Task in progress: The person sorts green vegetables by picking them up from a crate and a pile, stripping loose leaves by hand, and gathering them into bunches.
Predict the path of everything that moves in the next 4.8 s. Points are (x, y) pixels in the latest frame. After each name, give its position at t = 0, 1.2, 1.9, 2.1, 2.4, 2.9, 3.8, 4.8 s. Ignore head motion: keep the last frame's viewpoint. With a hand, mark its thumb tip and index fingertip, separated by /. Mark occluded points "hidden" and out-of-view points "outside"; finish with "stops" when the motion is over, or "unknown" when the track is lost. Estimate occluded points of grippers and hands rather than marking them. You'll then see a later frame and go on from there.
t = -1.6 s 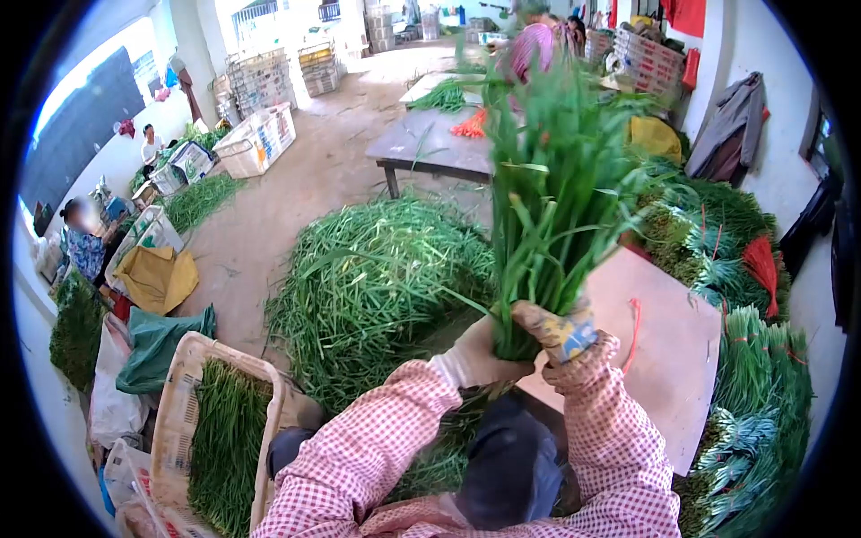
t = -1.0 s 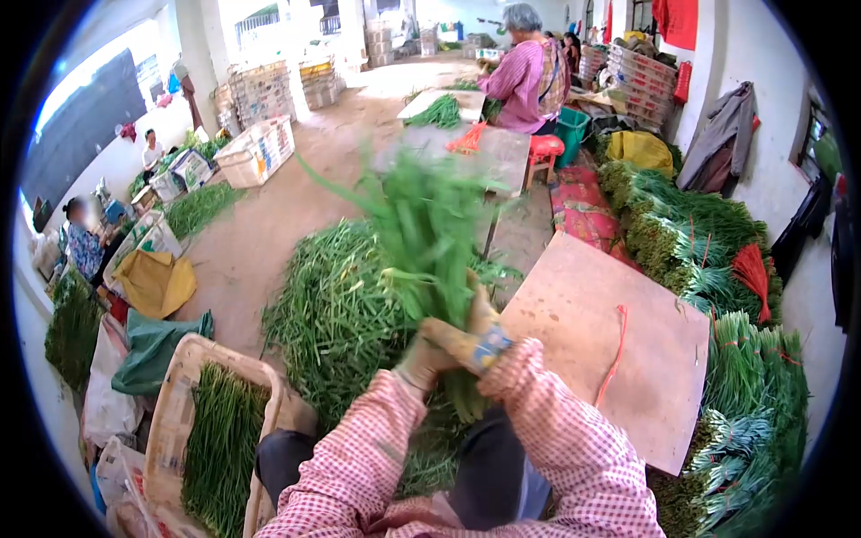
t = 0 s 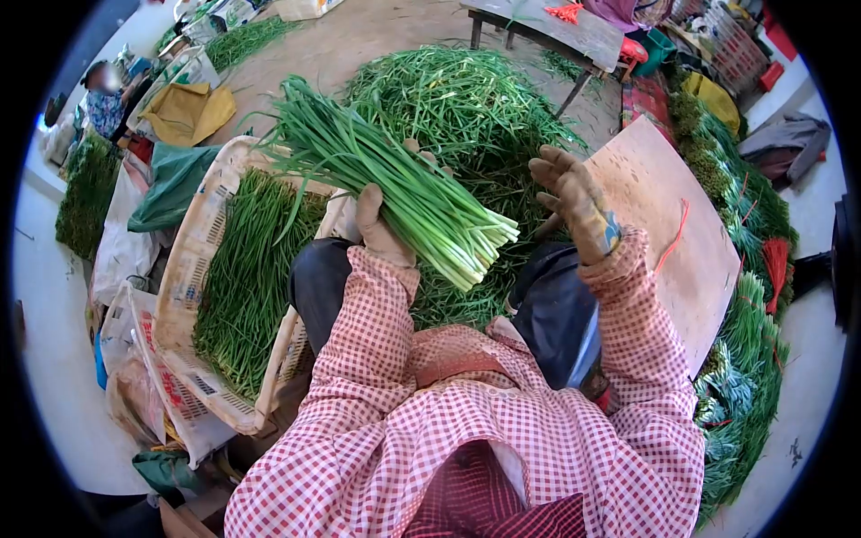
bunch of green chives: (394, 182) (463, 211) (539, 311) (535, 311) (551, 318) (579, 203) (637, 208) (656, 187)
left hand: (375, 183)/(397, 137) (481, 211)/(494, 199) (402, 204)/(401, 190) (487, 246)/(485, 227) (565, 265)/(561, 274) (410, 215)/(398, 201) (465, 256)/(457, 250) (484, 341)/(493, 324)
right hand: (560, 185)/(539, 152) (557, 242)/(527, 192) (621, 370)/(623, 339) (620, 364)/(621, 333) (617, 363)/(616, 329) (661, 237)/(663, 181) (683, 285)/(696, 242) (556, 177)/(562, 138)

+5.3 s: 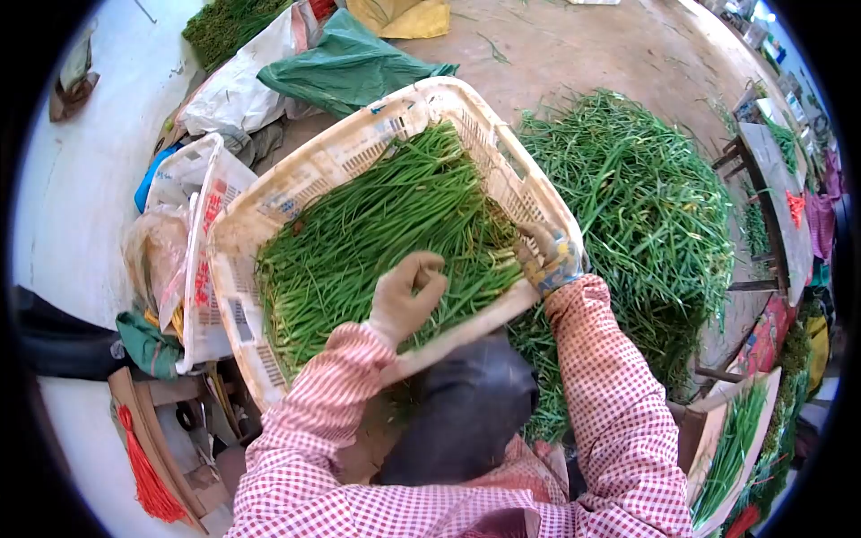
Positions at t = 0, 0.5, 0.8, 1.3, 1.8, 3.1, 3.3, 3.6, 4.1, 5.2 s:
bunch of green chives: hidden hidden hidden hidden (426, 203) (423, 202) (426, 202) (440, 183) (440, 230) (725, 442)
left hand: (444, 289)/(437, 263) (429, 219)/(417, 166) (429, 220)/(417, 174) (420, 189)/(408, 158) (415, 185)/(401, 147) (415, 240)/(408, 186) (442, 231)/(431, 161) (457, 201)/(437, 155) (446, 182)/(445, 175) (637, 408)/(704, 382)
right hand: (520, 254)/(527, 233) (514, 247)/(519, 230) (513, 248)/(518, 232) (511, 246)/(518, 234) (511, 248)/(517, 231) (498, 169)/(464, 168) (495, 171)/(461, 169) (476, 159)/(481, 148) (460, 180)/(470, 169) unknown

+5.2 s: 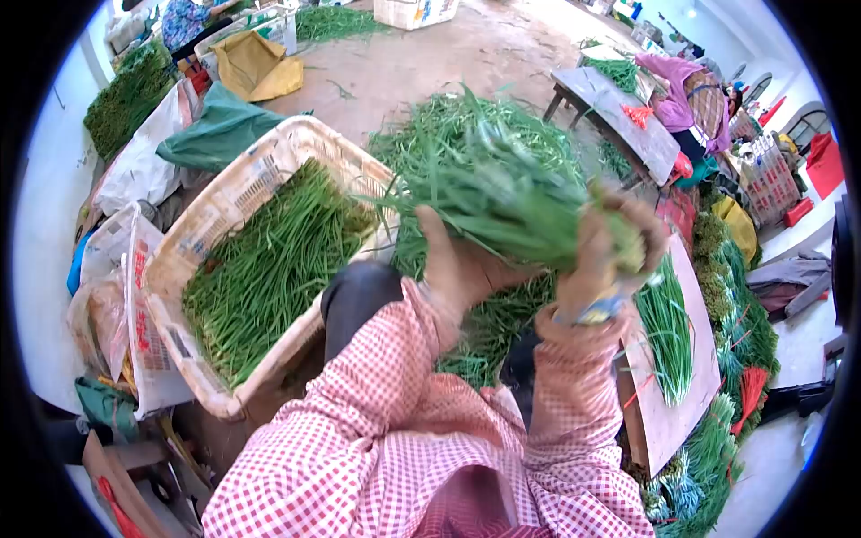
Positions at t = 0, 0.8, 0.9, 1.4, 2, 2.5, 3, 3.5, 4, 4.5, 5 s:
bunch of green chives: (518, 202) (550, 187) (558, 184) (588, 223) (482, 298) (451, 355) (467, 346) (465, 352) (456, 351) stops
handful of loose chive leaves: hidden hidden hidden hidden hidden (560, 273) (558, 288) (496, 335) (582, 250) (492, 304) (475, 275)
left hand: (424, 211)/(512, 208) (552, 254)/(548, 214) (567, 260)/(560, 219) (526, 271)/(514, 238) (490, 308)/(500, 297) (430, 422)/(443, 390) (468, 409)/(470, 376) (458, 410)/(449, 372) (447, 404)/(441, 376) (451, 411)/(434, 371) (444, 417)/(425, 370)
right hand: (592, 220)/(627, 206) (603, 175)/(548, 133) (625, 174)/(560, 130) (603, 223)/(589, 189) (483, 379)/(483, 355) (561, 277)/(547, 274) (552, 316)/(546, 309) (485, 351)/(485, 336) (576, 260)/(570, 250) (500, 317)/(497, 306) (490, 281)/(485, 276)

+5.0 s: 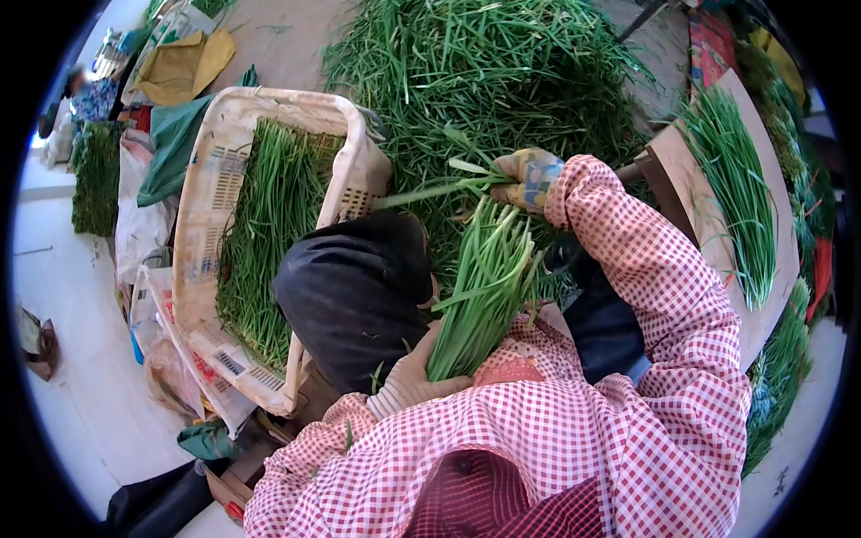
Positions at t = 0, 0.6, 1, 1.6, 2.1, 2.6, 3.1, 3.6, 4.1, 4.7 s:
bunch of green chives: (478, 296) (478, 313) (481, 301) (464, 317) (483, 308) (442, 300) (450, 301) (466, 309) (468, 304) (449, 305)
handful of loose chive leaves: (471, 182) (451, 222) (464, 172) (502, 169) (549, 146) (534, 213) (539, 194) (472, 245) (574, 129) (553, 127)
left hand: (468, 385)/(443, 321) (471, 384)/(446, 317) (464, 391)/(441, 324) (428, 418)/(452, 356) (476, 402)/(471, 330) (433, 352)/(439, 324) (433, 358)/(432, 327) (453, 368)/(451, 332) (444, 361)/(448, 329) (428, 354)/(434, 327)
right hand: (493, 186)/(487, 177) (468, 263)/(483, 217) (508, 175)/(502, 174) (531, 182)/(491, 174) (527, 180)/(521, 166) (528, 269)/(524, 227) (558, 219)/(548, 210) (471, 291)/(480, 262) (542, 157)/(537, 146) (544, 156)/(539, 145)

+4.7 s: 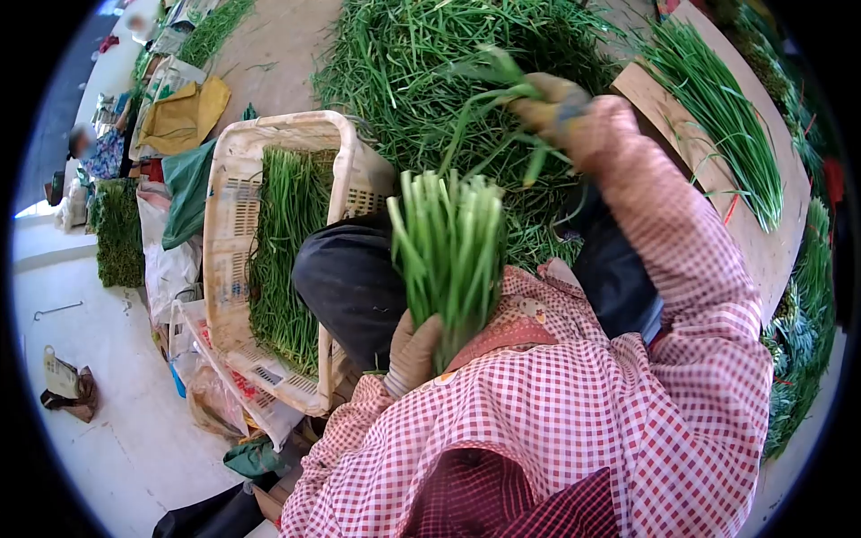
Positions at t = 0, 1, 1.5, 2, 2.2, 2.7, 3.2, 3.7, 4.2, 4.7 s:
bunch of green chives: (451, 269) (457, 267) (430, 278) (433, 270) (439, 270) (469, 265) (474, 260) (451, 257) (456, 280) (464, 280)
handful of loose chive leaves: (509, 87) (502, 204) (557, 91) (481, 215) (521, 110) (462, 160) (456, 175) (494, 86) hidden hidden
left hand: (437, 318)/(441, 294) (467, 329)/(462, 292) (429, 330)/(438, 295) (440, 328)/(441, 295) (445, 332)/(442, 301) (467, 332)/(461, 302) (474, 319)/(463, 290) (453, 315)/(450, 287) (443, 315)/(460, 289) (446, 324)/(459, 298)
right hand: (505, 114)/(502, 107) (507, 219)/(510, 206) (554, 117)/(548, 103) (476, 240)/(472, 223) (519, 145)/(514, 131) (475, 178)/(461, 162) (470, 203)/(475, 196) (477, 114)/(479, 104) (479, 218)/(461, 196) (463, 164)/(459, 161)

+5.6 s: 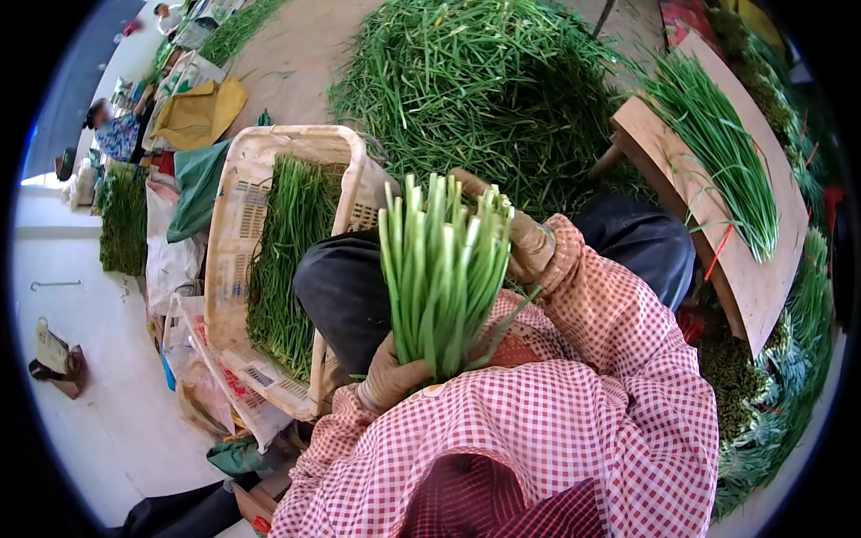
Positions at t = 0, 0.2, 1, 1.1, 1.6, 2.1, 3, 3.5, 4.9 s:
bunch of green chives: (441, 289) (446, 286) (476, 311) (483, 307) (556, 115) (422, 246) (773, 92) (697, 94) (379, 225)
left hand: (431, 362)/(437, 317) (443, 369)/(446, 316) (480, 327)/(508, 304) (483, 322)/(507, 295) (326, 285)/(317, 247) (387, 218)/(477, 196) (755, 173)/(737, 84) (715, 143)/(706, 99) (300, 219)/(332, 147)
right hand: (517, 215)/(450, 176) (510, 246)/(453, 156) (504, 282)/(457, 178) (501, 266)/(465, 178) (555, 49)/outside (442, 328)/(461, 273) (729, 96)/(737, 57) (702, 69)/(664, 32) (541, 271)/(536, 253)

